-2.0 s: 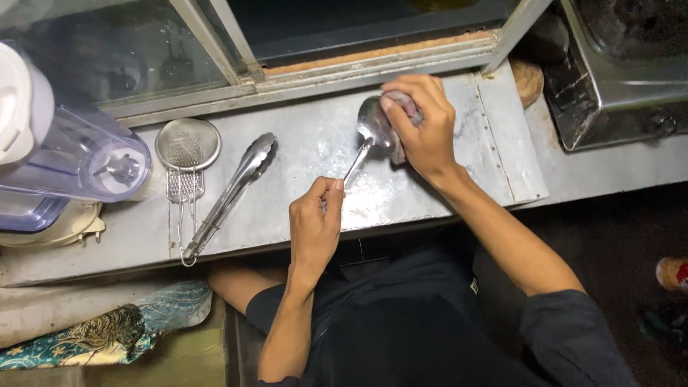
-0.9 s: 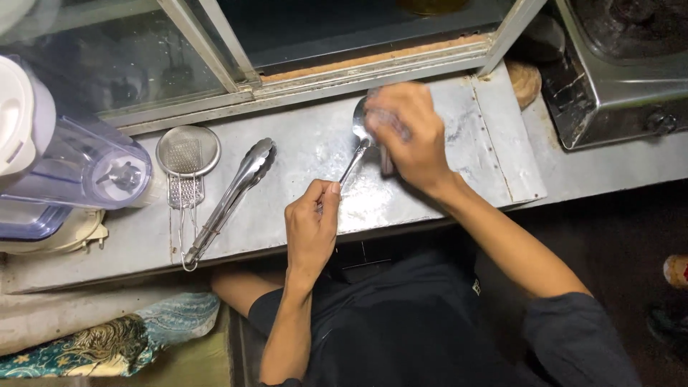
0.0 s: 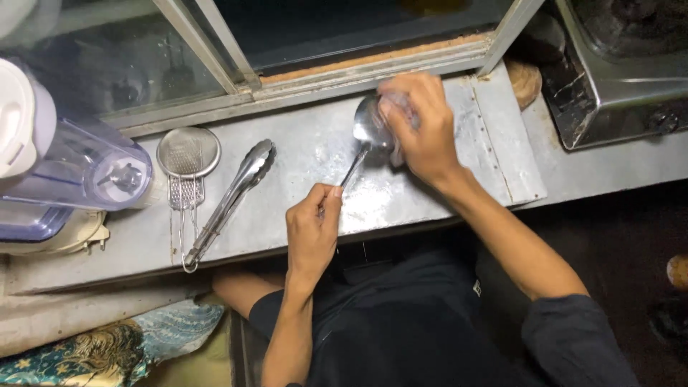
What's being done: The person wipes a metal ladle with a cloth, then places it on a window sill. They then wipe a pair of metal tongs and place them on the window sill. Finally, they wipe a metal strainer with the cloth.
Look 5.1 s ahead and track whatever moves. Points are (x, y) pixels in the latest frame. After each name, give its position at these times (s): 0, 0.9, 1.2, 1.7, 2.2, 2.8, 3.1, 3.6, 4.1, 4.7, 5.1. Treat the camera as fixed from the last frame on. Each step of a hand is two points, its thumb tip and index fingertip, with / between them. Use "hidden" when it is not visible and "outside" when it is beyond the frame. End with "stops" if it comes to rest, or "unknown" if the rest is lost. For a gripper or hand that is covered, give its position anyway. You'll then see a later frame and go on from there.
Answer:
metal ladle: (362, 152) (369, 161) (364, 169) (367, 160) (359, 151) (359, 154) (352, 167) (348, 172) (351, 161) (351, 156) (359, 145)
red checkered cloth: (398, 120) (390, 120) (381, 146) (392, 142) (383, 118) (373, 134) (371, 148) (367, 155) (365, 153) (357, 156) (376, 123)
left hand: (336, 189)/(340, 208) (336, 191)/(344, 209) (340, 189)/(346, 207) (336, 187)/(344, 204) (329, 184)/(337, 202) (334, 179)/(344, 194) stops
right hand: (382, 106)/(379, 93) (365, 119)/(363, 108) (355, 150)/(353, 144) (364, 141)/(365, 132) (365, 108)/(364, 95) (356, 139)/(355, 126) (351, 160)/(346, 149) (347, 165)/(341, 154) (340, 168)/(336, 156) (338, 172)/(330, 156) (367, 112)/(363, 99)

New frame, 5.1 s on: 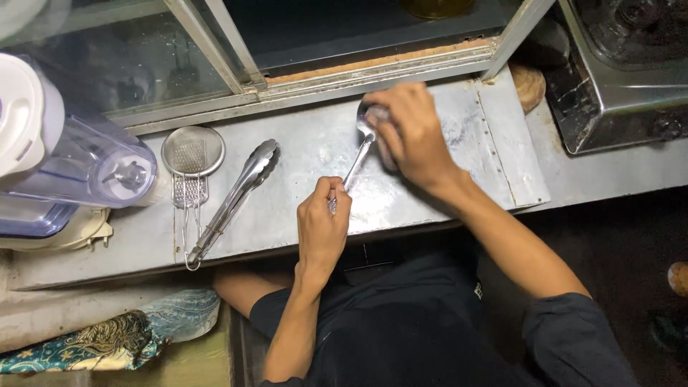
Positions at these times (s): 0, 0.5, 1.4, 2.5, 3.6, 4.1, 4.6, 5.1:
metal ladle: (364, 147) (374, 154) (375, 165) (375, 149) (367, 157) (363, 162) (361, 150) (351, 121)
red checkered cloth: (382, 126) (396, 110) (386, 141) (403, 126) (386, 138) (374, 139) (425, 122) (409, 150)
left hand: (338, 186)/(345, 194) (346, 190)/(351, 202) (347, 187)/(351, 199) (348, 184)/(353, 197) (343, 186)/(354, 191) (341, 186)/(353, 190) (331, 190)/(340, 193) (330, 173)/(341, 171)
right hand: (373, 114)/(369, 101) (377, 100)/(376, 91) (364, 145)/(362, 136) (395, 107)/(393, 97) (339, 172)/(337, 158) (354, 140)/(355, 125) (409, 96)/(407, 82) (392, 142)/(392, 124)

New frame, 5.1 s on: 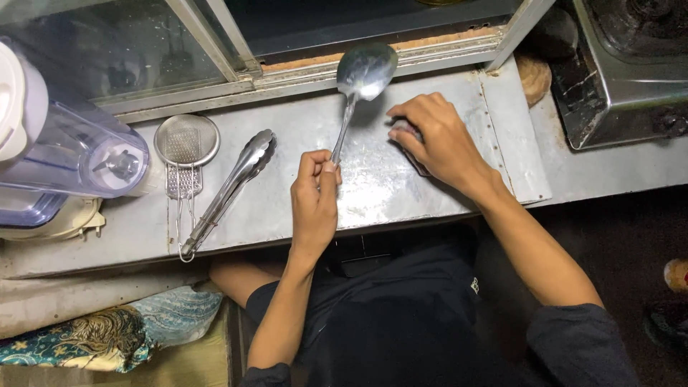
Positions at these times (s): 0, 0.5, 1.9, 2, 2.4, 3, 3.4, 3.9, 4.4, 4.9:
metal ladle: (348, 112) (374, 64) outside outside outside outside outside outside outside outside
left hand: (326, 166)/(338, 164) (362, 120)/(369, 116) (389, 45)/(379, 39) (390, 42)/(373, 14) (376, 26)/(382, 8) (384, 11)/outside (380, 7)/outside (374, 1)/outside outside outside
right hand: (391, 134)/(391, 116) (384, 100)/(376, 95) (398, 18)/(384, 27) (393, 17)/(385, 22) (399, 17)/(393, 6) (391, 38)/(387, 8) (387, 25)/outside (382, 13)/outside (379, 11)/(378, 2) (381, 7)/outside

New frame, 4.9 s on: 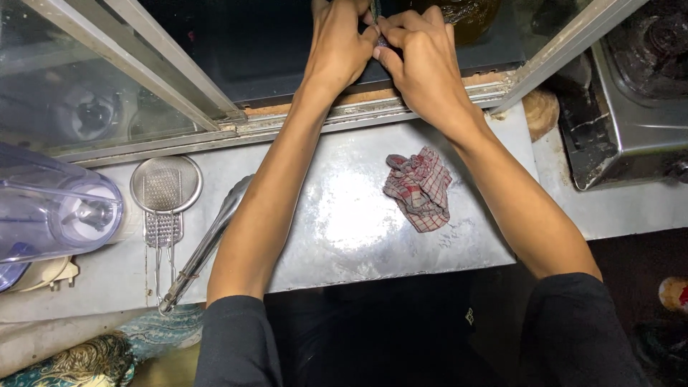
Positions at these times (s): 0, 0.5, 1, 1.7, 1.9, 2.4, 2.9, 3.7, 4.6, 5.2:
metal ladle: (376, 8) (379, 10) (382, 14) (385, 11) (384, 10) (390, 11) (389, 9) (388, 1) (359, 65) hidden
metal tongs: (211, 241) (211, 241) (211, 241) (211, 241) (211, 241) (211, 241) (211, 241) (211, 241) (211, 241) (221, 221)
left hand: (369, 27)/(362, 28) (371, 29)/(372, 6) (378, 32)/(374, 25) (368, 24)/(366, 21) (378, 26)/(370, 14) (385, 23)/(374, 21) (388, 33)/(380, 20) (385, 29)/(383, 1) (293, 159)/(284, 139) (223, 231)/(218, 209)
right hand: (376, 47)/(374, 32) (385, 49)/(380, 25) (390, 52)/(389, 14) (392, 42)/(390, 20) (396, 41)/(392, 22) (400, 43)/(401, 33) (406, 47)/(400, 38) (417, 47)/(396, 31) (339, 156)/(329, 146) (283, 203)/(276, 193)

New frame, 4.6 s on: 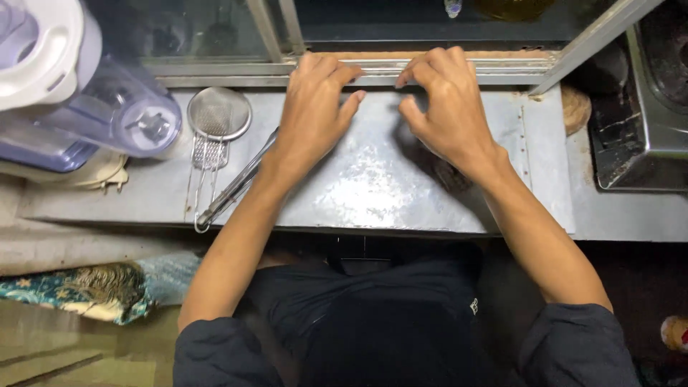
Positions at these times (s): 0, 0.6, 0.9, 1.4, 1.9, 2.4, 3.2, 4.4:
red checkered cloth: (449, 174) (449, 174) (449, 174) (449, 174) (449, 174) (466, 140) (460, 132) (414, 149)
metal tongs: (246, 176) (269, 162) (282, 154) (347, 155) (400, 137) (397, 130) (400, 147) (385, 164)
left hand: (365, 95)/(361, 74) (279, 160)/(278, 139) (295, 154)/(293, 131) (351, 147)/(341, 122) (405, 178)/(398, 150) (402, 164)/(402, 141) (397, 178)/(397, 167) (385, 174)/(382, 167)
right hand: (410, 98)/(403, 86) (342, 140)/(337, 130) (339, 146)/(336, 133) (355, 157)/(352, 134) (410, 142)/(413, 116) (455, 159)/(472, 119) (463, 145)/(478, 106) (404, 162)/(407, 132)

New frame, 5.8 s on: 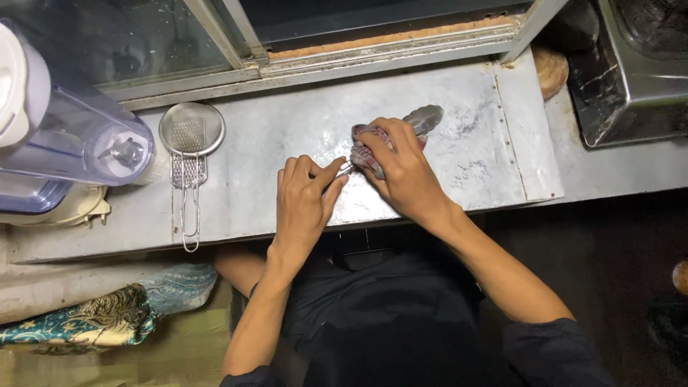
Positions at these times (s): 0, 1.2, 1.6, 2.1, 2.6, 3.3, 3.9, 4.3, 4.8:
red checkered cloth: (373, 148) (381, 142) (375, 148) (409, 135) (428, 122) (393, 146) (443, 123) (414, 134) (371, 156)
metal tongs: (362, 159) (358, 163) (360, 161) (376, 154) (379, 153) (370, 158) (378, 154) (379, 153) (369, 157)
right hand: (357, 161)/(359, 137) (368, 152)/(369, 129) (359, 161)/(362, 138) (397, 141)/(398, 121) (419, 131)/(423, 109) (383, 159)/(383, 135) (436, 132)/(442, 109) (401, 140)/(406, 120) (350, 166)/(349, 145)

